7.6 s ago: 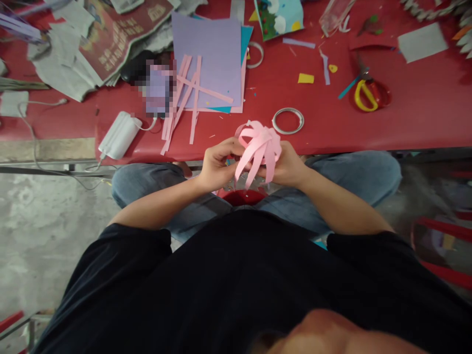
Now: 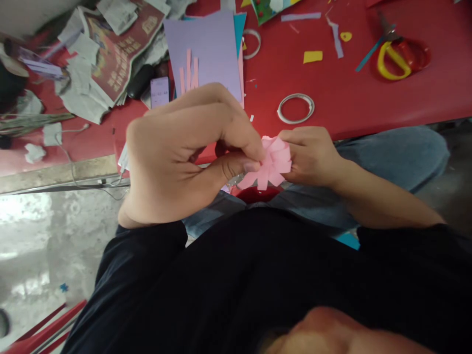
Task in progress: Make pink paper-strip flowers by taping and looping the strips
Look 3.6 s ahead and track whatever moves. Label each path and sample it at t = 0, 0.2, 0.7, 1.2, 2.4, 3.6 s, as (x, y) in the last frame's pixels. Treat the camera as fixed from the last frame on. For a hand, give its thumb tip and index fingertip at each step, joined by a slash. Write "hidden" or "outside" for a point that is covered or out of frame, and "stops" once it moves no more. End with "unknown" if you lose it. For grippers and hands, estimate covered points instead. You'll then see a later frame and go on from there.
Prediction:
pink paper-strip flower: (271, 162) (270, 163) (273, 144) (272, 104) (261, 115) (265, 159)
left hand: (293, 170)/(282, 123) (259, 144)/(259, 170) (293, 145)/(294, 82) (270, 142)/(284, 70) (275, 139)/(266, 133) (256, 178)/(252, 165)
right hand: (270, 158)/(270, 156) (268, 159)/(267, 155) (271, 162)/(281, 162) (275, 156)/(292, 156) (269, 149)/(283, 145) (296, 181)/(280, 157)

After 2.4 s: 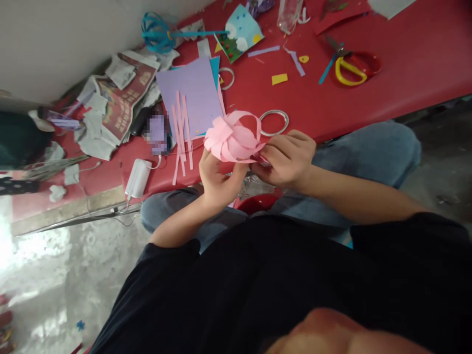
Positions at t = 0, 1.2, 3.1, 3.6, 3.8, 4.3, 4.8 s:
pink paper-strip flower: (233, 139) (243, 174) (230, 189) stops
left hand: (246, 157)/(240, 152) (242, 191)/(237, 179) (246, 200)/(241, 197) (250, 203)/(240, 197) (247, 197)/(240, 195) (255, 207)/(244, 194) (250, 195)/(242, 194)
right hand: (247, 164)/(259, 159) (263, 191)/(244, 174) (240, 198)/(230, 161) (239, 200)/(230, 165) (240, 196)/(230, 165) (240, 195)/(230, 164) (238, 195)/(236, 168)

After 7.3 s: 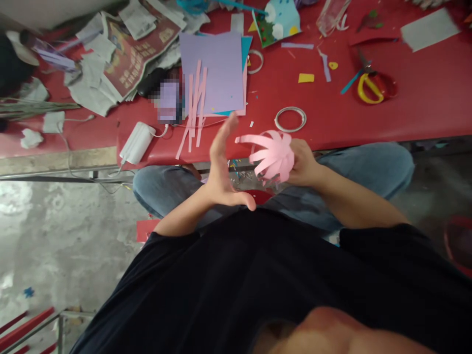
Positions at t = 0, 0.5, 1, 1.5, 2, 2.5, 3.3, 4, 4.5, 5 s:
pink paper-strip flower: hidden (267, 179) (278, 165) (244, 129) (245, 120) (252, 113) (173, 86) (139, 84) (186, 73) (198, 76)
left hand: (256, 202)/(231, 133) (272, 209)/(261, 151) unknown

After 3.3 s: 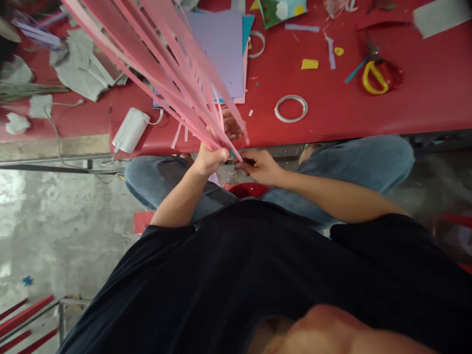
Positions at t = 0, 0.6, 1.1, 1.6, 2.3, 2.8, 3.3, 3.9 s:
pink paper-strip flower: (166, 64) (127, 58) (180, 48) (193, 52) (147, 50) (146, 52) (176, 54) (155, 78)
left hand: (223, 157)/(232, 128) (224, 177)/(229, 125) (186, 164)/(229, 117) (221, 184)/(233, 117) (230, 170)/(228, 119) (247, 169)/(236, 123) (250, 180)/(242, 133) (253, 158)/(252, 151)

